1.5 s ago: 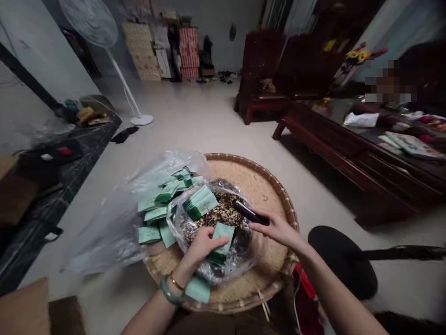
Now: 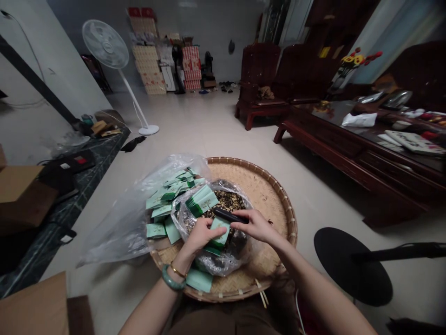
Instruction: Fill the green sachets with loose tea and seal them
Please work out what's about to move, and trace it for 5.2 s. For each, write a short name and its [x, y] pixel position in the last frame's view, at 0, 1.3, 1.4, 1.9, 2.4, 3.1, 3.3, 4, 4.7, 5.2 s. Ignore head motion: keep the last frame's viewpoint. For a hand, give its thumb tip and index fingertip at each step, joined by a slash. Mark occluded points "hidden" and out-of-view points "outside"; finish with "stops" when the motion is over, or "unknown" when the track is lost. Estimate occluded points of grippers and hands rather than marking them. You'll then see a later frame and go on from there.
black handheld heat sealer: [231, 217] [232, 239] [232, 239] [240, 226] [229, 214] [235, 220] stops
green sachet: [219, 234] [214, 233] [216, 231] [209, 226] [217, 234] [214, 226] [217, 230] [178, 189] hidden hidden
left hand: [228, 229]/[222, 233] [217, 221]/[220, 221] [223, 233]/[221, 223] [215, 231]/[214, 225] [222, 237]/[221, 233] [219, 219]/[219, 220] [221, 218]/[221, 220] [185, 188]/[167, 180] [201, 206]/[202, 207] [208, 210]/[208, 213]
right hand: [231, 225]/[227, 220] [223, 216]/[220, 222] [230, 218]/[225, 215] [242, 236]/[242, 214] [231, 224]/[234, 212] [231, 225]/[237, 207] [220, 217]/[227, 205] [238, 211]/[235, 209] [216, 207]/[213, 196] [217, 208]/[217, 207]

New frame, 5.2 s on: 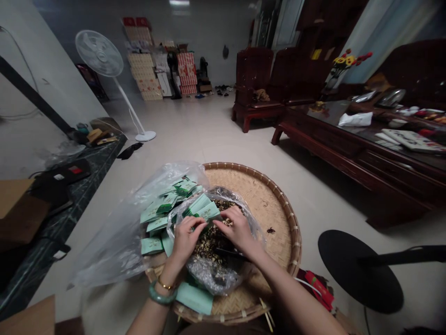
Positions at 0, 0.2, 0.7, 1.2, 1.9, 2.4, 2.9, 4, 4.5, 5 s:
green sachet: [211, 221] [212, 224] [218, 239] [220, 238] [207, 227] [198, 205] [197, 210] [204, 224] [206, 224] [211, 224]
handful of loose tea: hidden hidden hidden hidden hidden hidden [219, 213] [228, 216] [229, 216] [223, 218]
left hand: [205, 223]/[206, 226] [206, 227]/[207, 230] [208, 232]/[212, 233] [214, 243]/[221, 225] [212, 231]/[207, 220] [207, 207]/[202, 200] [205, 212]/[201, 205] [212, 227]/[206, 214] [214, 228]/[208, 214] [216, 229]/[212, 214]
right hand: [215, 221]/[215, 219] [216, 225]/[221, 232] [220, 242]/[214, 242] [224, 233]/[214, 238] [235, 223]/[225, 209] [225, 228]/[215, 205] [218, 223]/[214, 208] [227, 213]/[224, 207] [232, 203]/[228, 205] unknown

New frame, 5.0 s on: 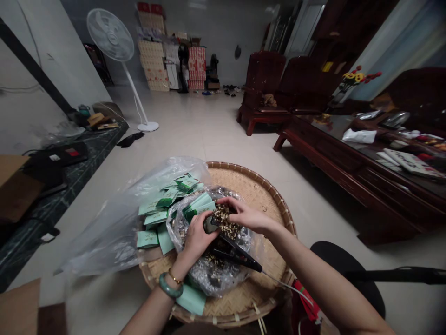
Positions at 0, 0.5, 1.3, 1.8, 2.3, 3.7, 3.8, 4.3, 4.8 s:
green sachet: [210, 223] [210, 225] [200, 223] [201, 223] [204, 224] stops
left hand: [215, 228]/[213, 213] [213, 230]/[213, 213] [208, 227]/[202, 213] [209, 228]/[205, 214] [211, 231]/[208, 214] [209, 230]/[208, 219] [209, 228]/[207, 219] [209, 230]/[206, 221] [207, 236]/[208, 225]

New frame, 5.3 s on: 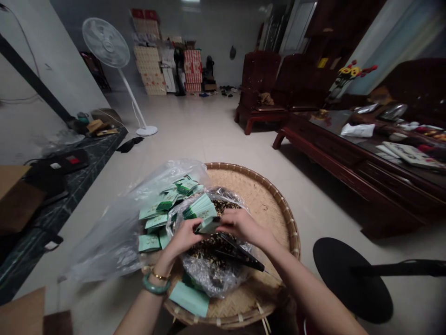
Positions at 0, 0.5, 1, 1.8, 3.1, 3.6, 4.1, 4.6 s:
black handheld heat sealer: [238, 254] [238, 254] [238, 254] [238, 254] [238, 254] [238, 254] [243, 238] [230, 234]
green sachet: [208, 225] [208, 232] [214, 223] [216, 231] [215, 242] [209, 236] [203, 235] [215, 247]
left hand: [207, 235]/[210, 231] [206, 234]/[213, 231] [210, 236]/[207, 217] [212, 228]/[206, 227] [214, 224]/[213, 227] [219, 236]/[218, 229] [212, 234]/[213, 230] [225, 251]/[225, 244]
right hand: [214, 229]/[222, 231] [225, 235]/[221, 233] [218, 209]/[222, 222] [216, 224]/[219, 225] [218, 225]/[220, 228] [222, 235]/[221, 222] [240, 248]/[236, 230] [229, 244]/[222, 232]

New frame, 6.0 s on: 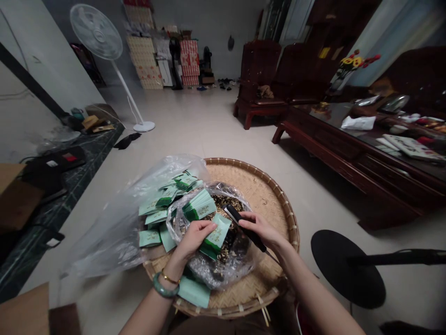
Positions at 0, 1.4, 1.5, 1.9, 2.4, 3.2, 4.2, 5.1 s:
black handheld heat sealer: [245, 228] [232, 241] [231, 240] [230, 232] [239, 228] [233, 247] stops
green sachet: [215, 235] [210, 235] [207, 234] [209, 246] [205, 240] [184, 206] hidden hidden
green sachet: hidden hidden hidden hidden hidden hidden [211, 219] [219, 231]
left hand: [220, 225]/[219, 232] [216, 232]/[214, 225] [215, 232]/[212, 225] [218, 242]/[215, 235] [216, 236]/[212, 226] [177, 198]/[178, 196] [200, 219]/[200, 221] [213, 233]/[215, 237]
right hand: [235, 224]/[229, 218] [229, 242]/[229, 220] [233, 250]/[229, 227] [232, 238]/[229, 225] [236, 237]/[235, 224] [232, 221]/[227, 219] [229, 223]/[224, 211] [222, 237]/[223, 238]

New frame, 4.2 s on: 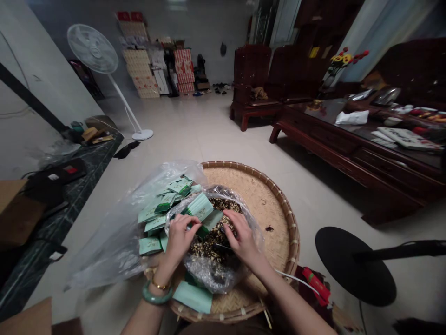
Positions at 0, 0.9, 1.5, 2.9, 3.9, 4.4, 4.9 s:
green sachet: [210, 222] [218, 234] [219, 240] [217, 244] [198, 231] stops
left hand: [199, 223]/[199, 225] [212, 237]/[214, 240] [212, 240]/[215, 243] [213, 252]/[220, 232] [200, 235]/[198, 222] [200, 232]/[198, 220] [202, 230]/[200, 217]
right hand: [227, 225]/[221, 214] [220, 240]/[222, 241] [221, 238]/[229, 231] [225, 244]/[213, 240] [231, 262]/[224, 240] [226, 233]/[214, 217] [217, 235]/[215, 211]

